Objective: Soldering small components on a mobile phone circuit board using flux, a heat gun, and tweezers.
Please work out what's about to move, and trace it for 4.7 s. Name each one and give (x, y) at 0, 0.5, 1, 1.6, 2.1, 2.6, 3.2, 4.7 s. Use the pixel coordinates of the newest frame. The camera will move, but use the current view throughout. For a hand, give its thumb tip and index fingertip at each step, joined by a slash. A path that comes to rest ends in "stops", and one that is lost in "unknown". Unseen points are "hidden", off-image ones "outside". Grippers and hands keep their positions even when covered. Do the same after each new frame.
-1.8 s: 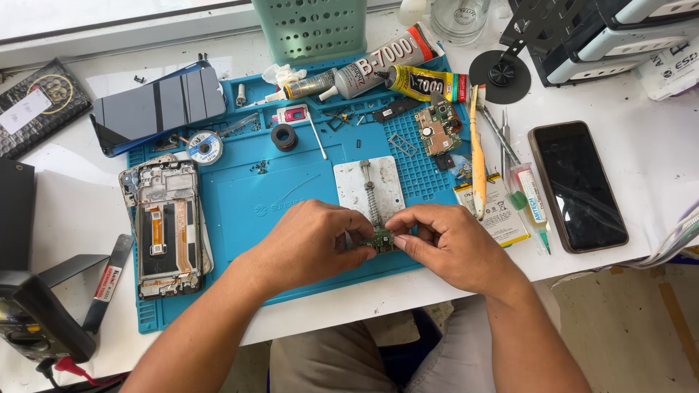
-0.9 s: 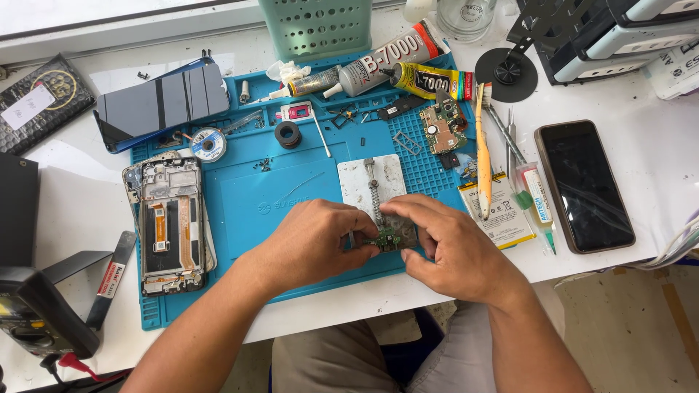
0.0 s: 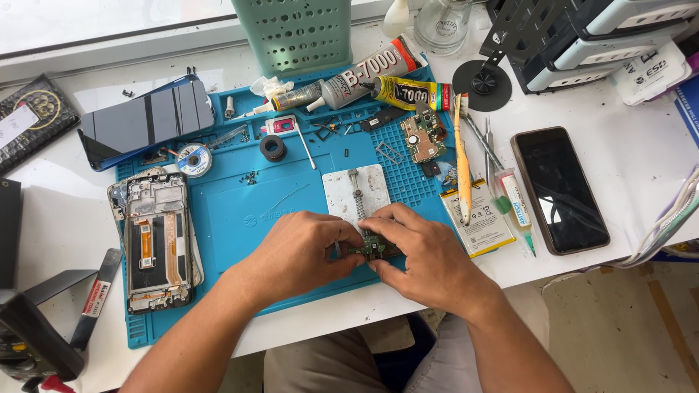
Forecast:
right hand: (374, 263)/(361, 227) (372, 263)/(361, 226) (372, 261)/(362, 228) (373, 261)/(362, 224) (375, 260)/(361, 227) (377, 262)/(365, 223) (386, 262)/(372, 219) (377, 268)/(367, 223)

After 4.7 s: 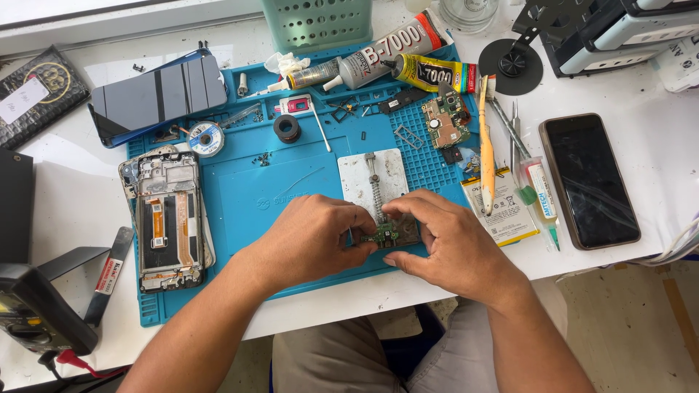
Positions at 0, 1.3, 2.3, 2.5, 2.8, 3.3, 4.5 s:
right hand: (393, 257)/(384, 210) (387, 248)/(381, 216) (386, 250)/(381, 217) (386, 249)/(381, 218) stops

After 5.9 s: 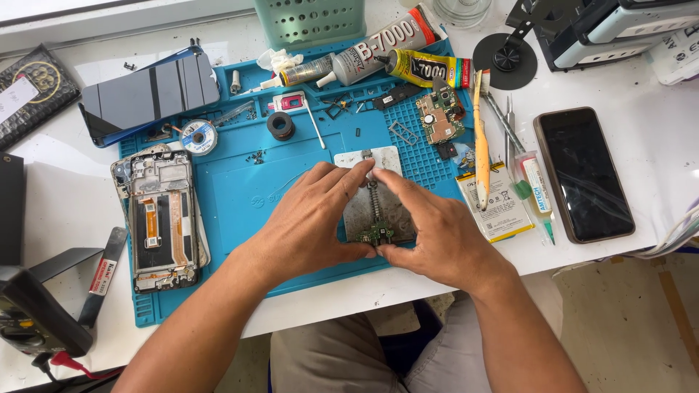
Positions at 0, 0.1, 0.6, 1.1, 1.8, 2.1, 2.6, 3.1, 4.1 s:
left hand: (368, 257)/(370, 168) (369, 255)/(371, 163) (373, 256)/(363, 148) (370, 257)/(367, 158) (372, 251)/(363, 155) (368, 251)/(360, 154) (372, 254)/(361, 153) (371, 253)/(360, 153) (372, 257)/(367, 156)
right hand: (383, 246)/(378, 174) (384, 246)/(376, 172) (384, 245)/(380, 179) (386, 246)/(384, 189) (397, 231)/(380, 192) (378, 195)/(367, 194) (372, 195)/(378, 194) (381, 193)/(369, 175) (380, 188)/(386, 176)

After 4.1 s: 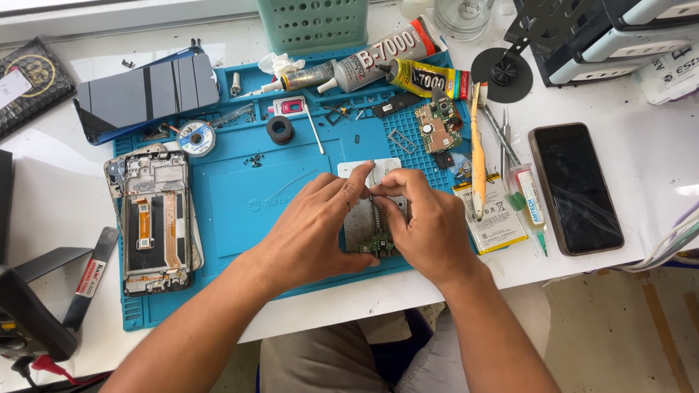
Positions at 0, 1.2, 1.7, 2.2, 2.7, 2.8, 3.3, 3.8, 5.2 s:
left hand: (368, 263)/(366, 163) (374, 266)/(369, 169) (375, 265)/(366, 165) (375, 266)/(371, 165) (376, 267)/(373, 171) (377, 264)/(373, 170) (376, 270)/(375, 175) (376, 265)/(372, 177) (352, 256)/(341, 255)
right hand: (378, 195)/(384, 183) (386, 206)/(377, 199) (380, 203)/(377, 202) (378, 203)/(375, 198) (378, 202)/(378, 204) (378, 202)/(378, 202) (404, 205)/(394, 201) (399, 205)/(391, 201) (418, 246)/(406, 230)

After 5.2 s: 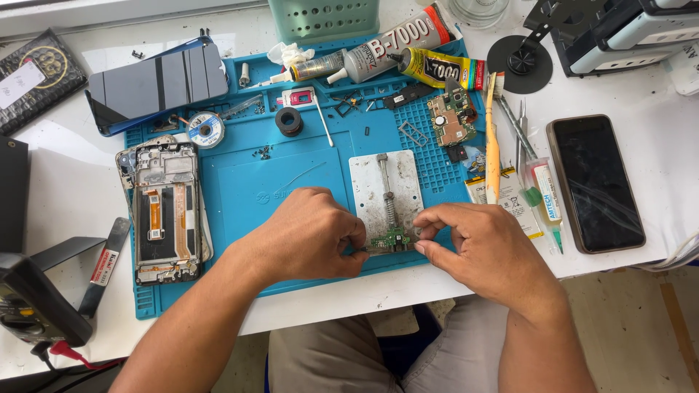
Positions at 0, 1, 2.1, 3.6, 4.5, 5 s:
flux syringe with green tip and long metal plunger: (541, 176) (546, 174) (549, 167) (459, 240) (452, 218) (450, 212)
left hand: (360, 251)/(350, 249) (375, 208)/(382, 206) (375, 214)/(381, 207) (411, 277)/(404, 250) (403, 239)/(390, 214) (404, 239)/(393, 213)
right hand: (428, 242)/(416, 226) (534, 175)/(541, 151) (547, 160)/(555, 132) (501, 209)/(464, 210) (510, 213)/(492, 197) (542, 205)/(502, 167)

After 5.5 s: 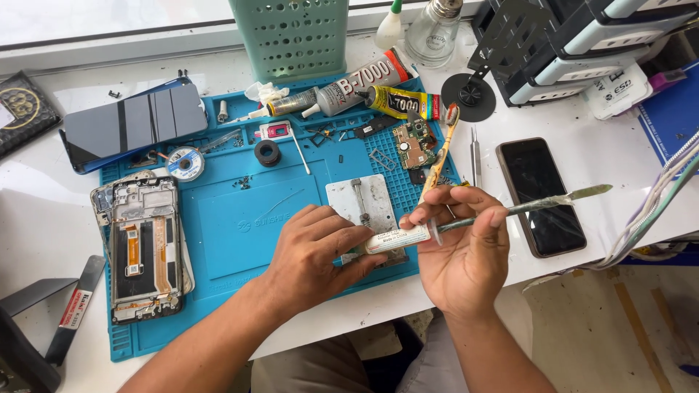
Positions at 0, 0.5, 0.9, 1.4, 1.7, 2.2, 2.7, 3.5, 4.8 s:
flux syringe with green tip and long metal plunger: (422, 233) (425, 230) (424, 230) (421, 241) (421, 233) (404, 250) (408, 252) (405, 228) (418, 244)
left hand: (386, 260)/(371, 234) (381, 256)/(370, 227) (381, 255)/(372, 223) (381, 255)/(374, 226) (386, 263)/(372, 234) (390, 273)/(372, 245) (394, 280)/(372, 248) (381, 294)/(374, 246) (342, 226)/(364, 235)
right hand: (497, 213)/(457, 199) (530, 212)/(486, 199) (524, 220)/(478, 211) (502, 233)/(454, 229) (500, 231)/(452, 227) (495, 241)/(457, 237) (525, 239)/(446, 243) (441, 197)/(421, 223) (517, 196)/(488, 199)

